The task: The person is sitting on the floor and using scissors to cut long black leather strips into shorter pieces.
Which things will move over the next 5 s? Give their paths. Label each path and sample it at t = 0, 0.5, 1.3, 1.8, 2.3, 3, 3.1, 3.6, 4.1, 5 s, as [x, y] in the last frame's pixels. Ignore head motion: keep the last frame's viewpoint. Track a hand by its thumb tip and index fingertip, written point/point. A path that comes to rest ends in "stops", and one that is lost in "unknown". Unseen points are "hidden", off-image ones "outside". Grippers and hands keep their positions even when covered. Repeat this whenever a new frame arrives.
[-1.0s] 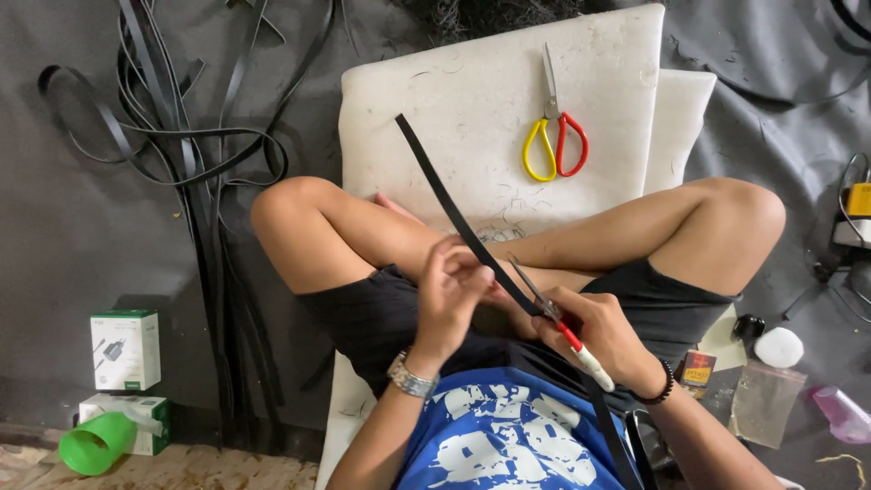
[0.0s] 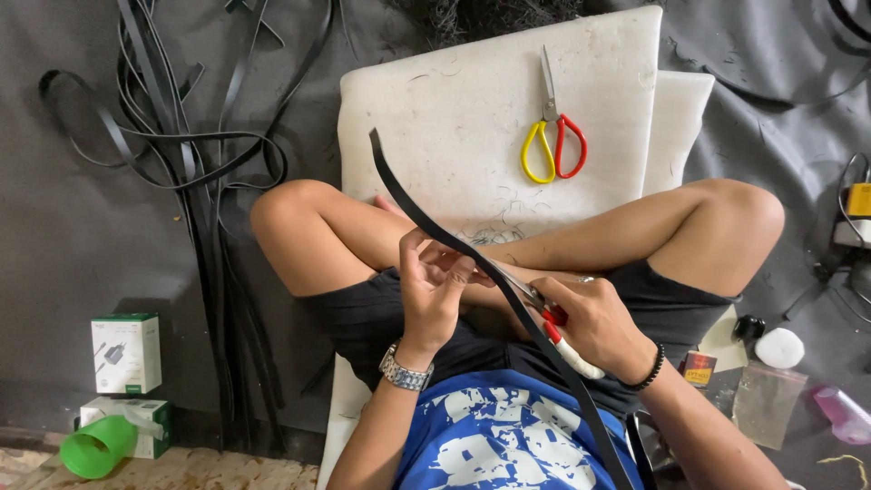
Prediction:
long black leather strip: [501, 283] [507, 287] [515, 295] [499, 290] [479, 267] [498, 275] [498, 275] [501, 280] stops
scissors with red and white handles: [547, 318] [547, 319] [567, 302] [552, 330] [554, 312] [542, 319] stops
left hand: [468, 259]/[442, 226] [483, 268]/[458, 236] [495, 278]/[471, 243] [466, 257]/[451, 221] [460, 253]/[441, 223] [476, 258]/[453, 227] [476, 259]/[453, 228] [483, 266]/[462, 233] [494, 277]/[475, 243] [503, 282]/[476, 235]
right hand: [529, 310]/[542, 305] [528, 308]/[541, 303] [531, 295]/[543, 306] [527, 325]/[530, 319] [536, 314]/[537, 286] [529, 305]/[531, 293] [528, 304]/[530, 292] [526, 305]/[546, 307] [533, 308]/[539, 299] [524, 304]/[535, 292]

